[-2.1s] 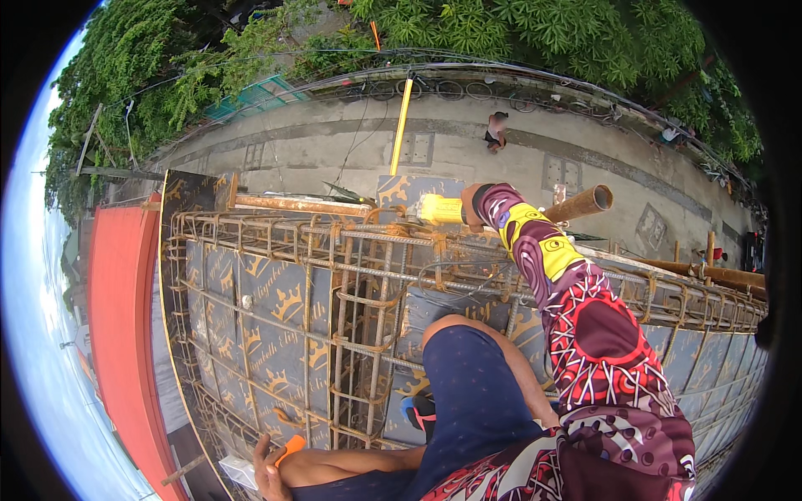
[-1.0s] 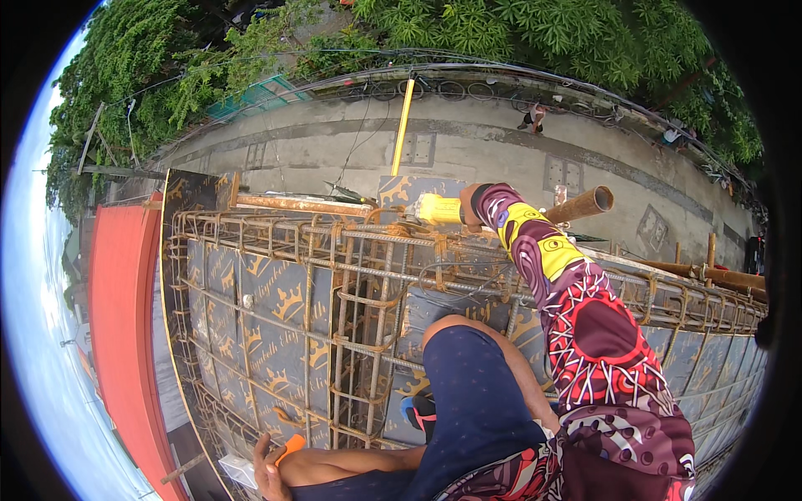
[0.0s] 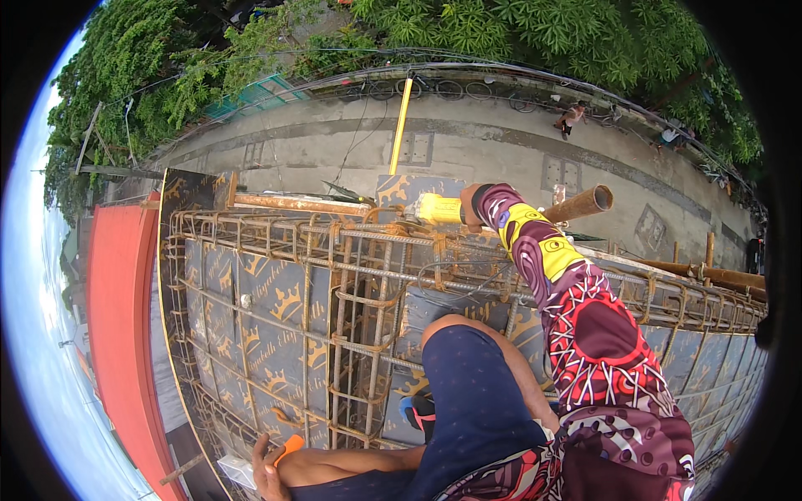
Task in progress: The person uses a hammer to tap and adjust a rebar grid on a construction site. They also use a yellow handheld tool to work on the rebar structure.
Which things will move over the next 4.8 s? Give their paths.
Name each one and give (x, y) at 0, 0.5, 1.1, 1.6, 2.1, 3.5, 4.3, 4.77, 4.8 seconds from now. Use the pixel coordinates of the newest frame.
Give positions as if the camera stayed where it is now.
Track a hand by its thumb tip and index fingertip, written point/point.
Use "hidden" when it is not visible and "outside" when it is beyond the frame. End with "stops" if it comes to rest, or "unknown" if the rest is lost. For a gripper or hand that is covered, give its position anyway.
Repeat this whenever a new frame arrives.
yellow angle grinder: (446, 209) (445, 208) (447, 208) (448, 209) (444, 202) (226, 267) (256, 366) (268, 369) (272, 369)
left hand: (269, 467)/(281, 449) (269, 468)/(284, 451) (267, 467)/(286, 453) (269, 468)/(282, 449) (269, 463)/(277, 442) (278, 352)/(284, 337) (275, 368)/(274, 366) (280, 364)/(285, 374) (281, 365)/(285, 375)
right hand: (481, 232)/(478, 214) (479, 229)/(477, 213) (481, 230)/(479, 213) (482, 230)/(481, 213) (476, 227)/(475, 208) (235, 308)/(244, 297) (294, 396)/(290, 374) (579, 290)/(587, 272) (585, 296)/(595, 277)

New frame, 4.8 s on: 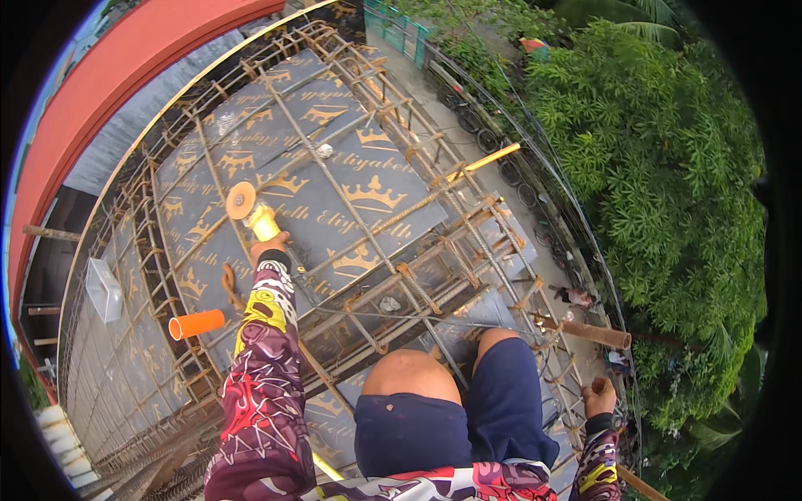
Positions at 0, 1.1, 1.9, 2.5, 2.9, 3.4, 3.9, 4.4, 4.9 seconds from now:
yellow angle grinder: (264, 227) (246, 221) (261, 231) (270, 228) stops
left hand: (280, 233)/(267, 244) (267, 228)/(251, 240) (294, 249)/(265, 262) (363, 231)/(345, 223) (451, 234)/(421, 218) (447, 234)/(425, 231) (440, 206)/(411, 205) (423, 168)/(384, 159) (430, 172)/(389, 161)
right hand: (579, 385)/(588, 379) (541, 353)/(543, 355) (578, 342)/(587, 342) (609, 328)/(612, 338) (604, 333)/(605, 341) (604, 341)/(605, 348) (604, 343)/(604, 349) (604, 347)/(604, 352) (605, 354)/(606, 358)

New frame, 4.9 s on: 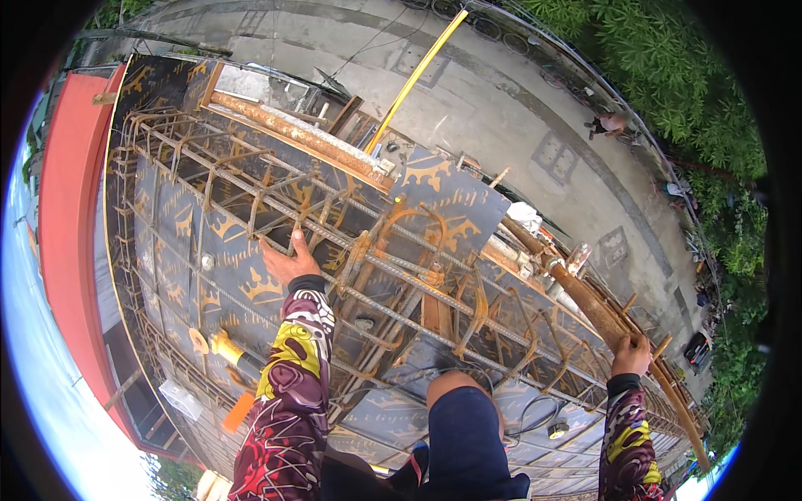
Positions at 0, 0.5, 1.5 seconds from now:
right hand: (628, 336)/(629, 341) (627, 338)/(629, 342) (506, 229)/(516, 233)

